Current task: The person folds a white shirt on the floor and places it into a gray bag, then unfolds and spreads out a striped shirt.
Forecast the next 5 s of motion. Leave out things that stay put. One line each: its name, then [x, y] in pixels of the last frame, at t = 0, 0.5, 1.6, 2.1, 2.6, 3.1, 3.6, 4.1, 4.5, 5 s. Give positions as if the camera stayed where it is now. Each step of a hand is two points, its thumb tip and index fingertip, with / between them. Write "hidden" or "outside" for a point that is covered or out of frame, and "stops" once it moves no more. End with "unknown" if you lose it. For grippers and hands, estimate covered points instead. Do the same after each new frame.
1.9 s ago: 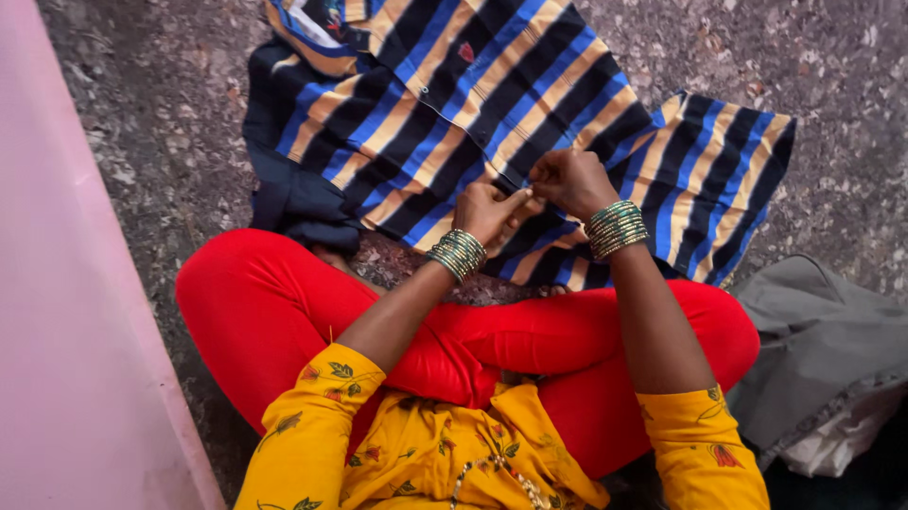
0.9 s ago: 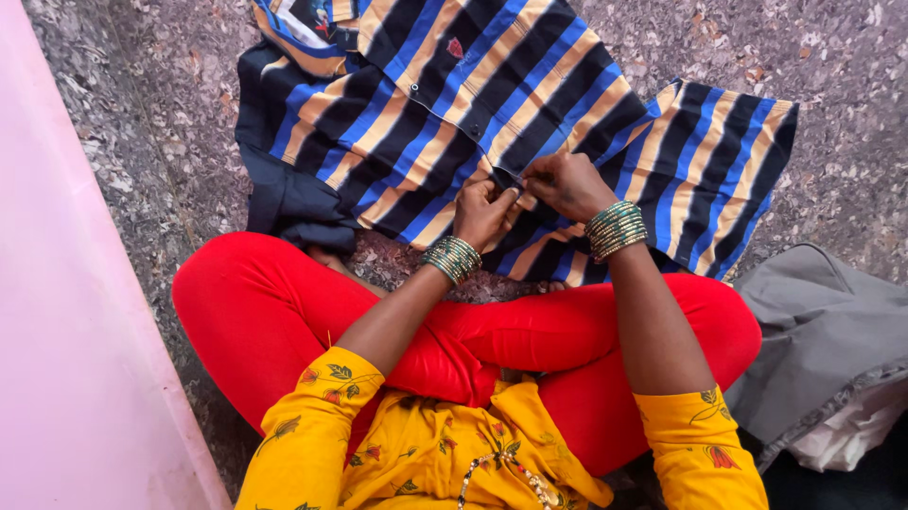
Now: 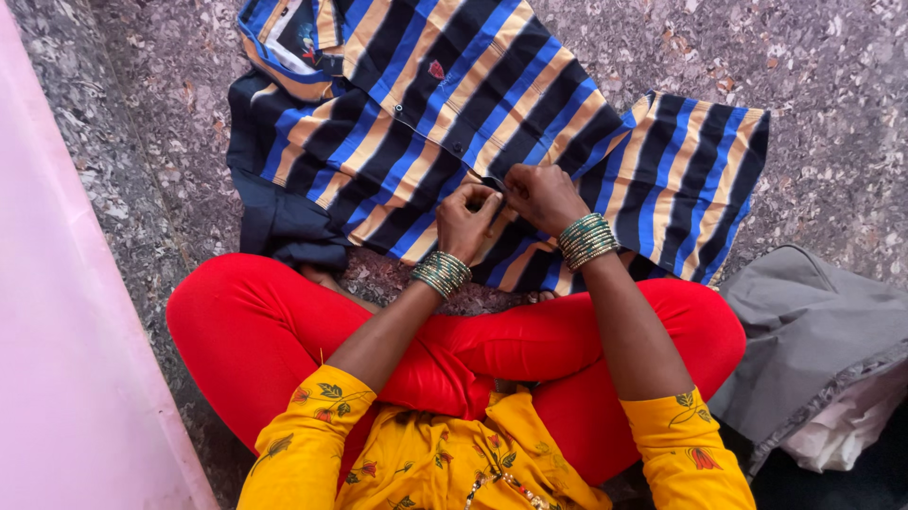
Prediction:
blue, navy and tan striped shirt: [485, 149] [479, 143] [468, 140] [468, 142] [468, 145] [467, 144] [465, 144] [464, 145] [469, 141] [441, 99]
left hand: [497, 196]/[491, 201] [490, 188]/[494, 199] [481, 169]/[479, 189] [479, 175]/[480, 187] [488, 180]/[484, 186] [487, 183]/[480, 186] [486, 177]/[484, 191] [485, 174]/[482, 185] [478, 183]/[450, 158] [441, 138]/[415, 84]
right hand: [507, 193]/[512, 184] [498, 190]/[500, 180] [484, 185]/[492, 180] [486, 189]/[488, 170] [494, 174]/[494, 170] [500, 178]/[494, 170] [491, 180]/[494, 169] [495, 177]/[492, 166] [539, 213]/[545, 167] [498, 184]/[526, 144]

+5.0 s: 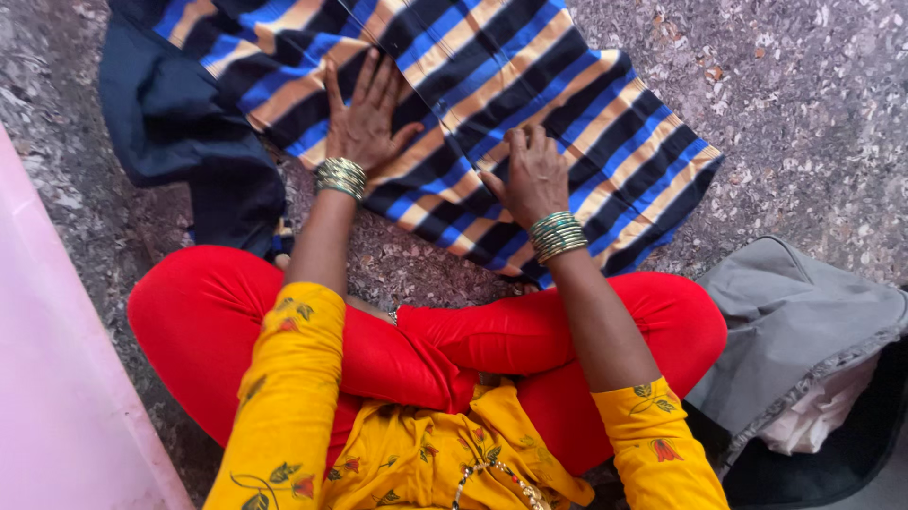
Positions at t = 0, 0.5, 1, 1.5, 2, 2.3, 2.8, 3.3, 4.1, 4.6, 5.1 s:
blue, navy and tan striped shirt: [423, 82] [421, 85] [394, 73] [366, 80] [363, 80] [363, 76] [359, 75] [363, 71] [364, 85] [382, 89] [377, 89]
left hand: [423, 124]/[395, 65] [468, 248]/[469, 222] [383, 208]/[378, 219] [391, 172]/[386, 171] [387, 174]/[380, 180] [410, 169]/[401, 184] [407, 171]/[406, 178] [402, 168]/[403, 181] [427, 217]/[413, 225] [420, 242]/[410, 242] [408, 222]/[407, 221]
right hand: [482, 173]/[511, 131] [495, 176]/[508, 163] [481, 180]/[490, 162] [413, 180]/[421, 166] [410, 167]/[415, 164] [411, 167]/[410, 169] [413, 173]/[407, 164] [405, 174]/[406, 162] [423, 195]/[433, 191] outside outside

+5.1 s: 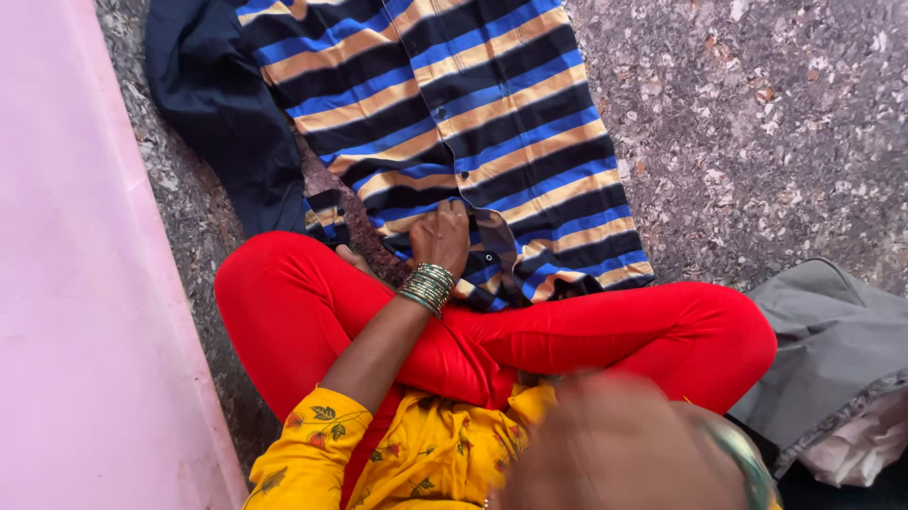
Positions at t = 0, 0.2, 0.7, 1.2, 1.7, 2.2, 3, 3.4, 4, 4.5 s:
left hand: [456, 218]/[454, 218] [465, 220]/[458, 216] [466, 222]/[459, 222] [466, 219]/[458, 217] [471, 220]/[463, 223] [473, 234]/[471, 238] [471, 230]/[474, 234] [472, 231]/[474, 235] [467, 223]/[470, 234] [470, 220]/[463, 226]
right hand: outside/[499, 500] [481, 250]/[480, 233] [490, 215]/[501, 199] [482, 224]/[484, 229] [484, 230]/[490, 232] [490, 230]/[485, 229] [485, 241]/[479, 232] [479, 247]/[478, 236] [474, 235]/[473, 225] [473, 227]/[472, 217]

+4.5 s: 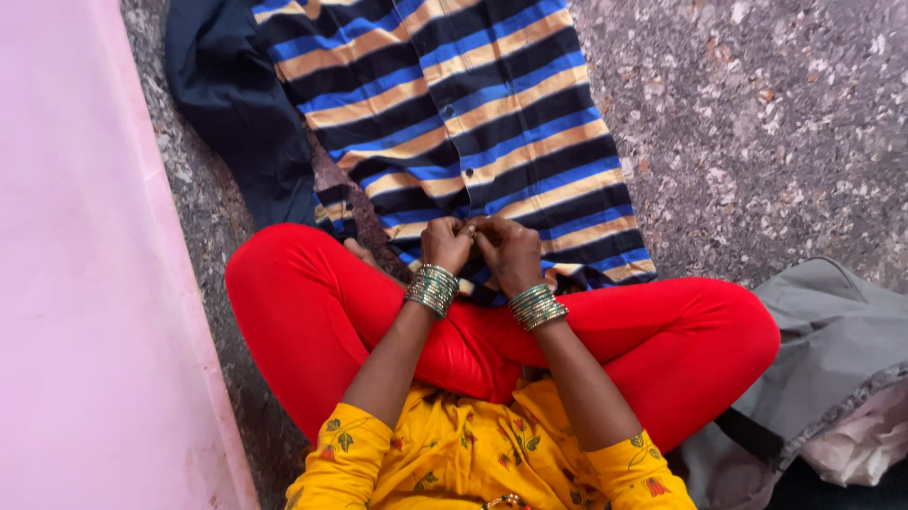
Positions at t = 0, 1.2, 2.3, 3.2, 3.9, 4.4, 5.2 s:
blue, navy and tan striped shirt: [443, 88] [445, 109] [445, 126] [450, 113] [452, 115] [449, 110] [480, 105]
left hand: [473, 225]/[466, 232] [485, 282]/[474, 272] [493, 287]/[496, 291] [491, 277]/[495, 282] [491, 274]/[491, 287] [479, 276]/[463, 263] [547, 311]/[551, 273]
right hand: [475, 233]/[475, 222] [502, 266]/[502, 258] [506, 299]/[503, 284] [507, 295]/[503, 278] [496, 286]/[503, 272] [523, 267]/[546, 238] [627, 179]/[648, 163]

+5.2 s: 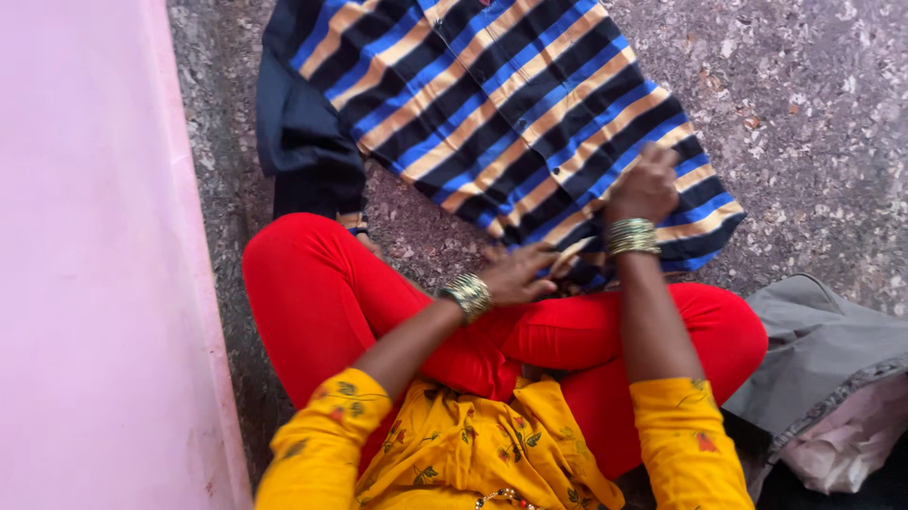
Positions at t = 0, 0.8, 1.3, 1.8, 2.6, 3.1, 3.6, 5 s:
blue, navy and tan striped shirt: [499, 99] [565, 90] [582, 88] [581, 87] [595, 101] [570, 141] [567, 91] [551, 97]
left hand: [556, 291]/[560, 256] [398, 152]/[361, 134] [451, 143]/[473, 181] [391, 119]/[374, 51] [398, 102]/[394, 70] [385, 154]/[390, 151] outside [361, 132]/[314, 121]
right hand: [631, 173]/[650, 159] [574, 194]/[561, 152] [454, 232]/[455, 209] [603, 133]/[578, 128] [597, 212]/[623, 175] [690, 241]/[682, 242] [787, 57]/[839, 14] [739, 194]/[762, 210]

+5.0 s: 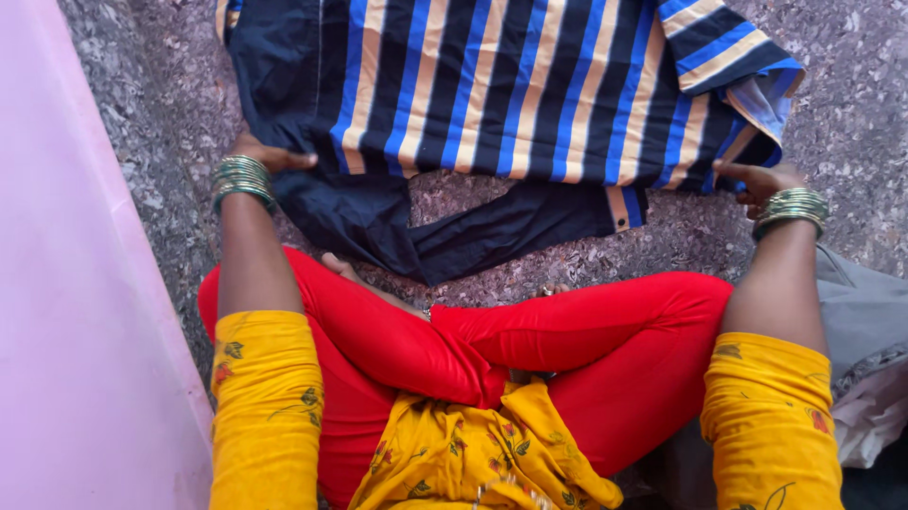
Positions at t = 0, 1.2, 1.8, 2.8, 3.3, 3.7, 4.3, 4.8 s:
left hand: [306, 156]/[257, 150] [257, 114]/[247, 135] [258, 149]/[222, 149] [437, 181]/[403, 111] [473, 200]/[442, 129] [441, 242]/[433, 234] [414, 184]/[422, 184] [367, 108]/[342, 66]
right hand: [721, 170]/[748, 185] [747, 121]/[732, 132] [759, 165]/[750, 172] [744, 58]/[792, 2] [445, 135]/[467, 95] [460, 133]/[478, 91] [450, 133]/[473, 89] [408, 123]/[436, 76]

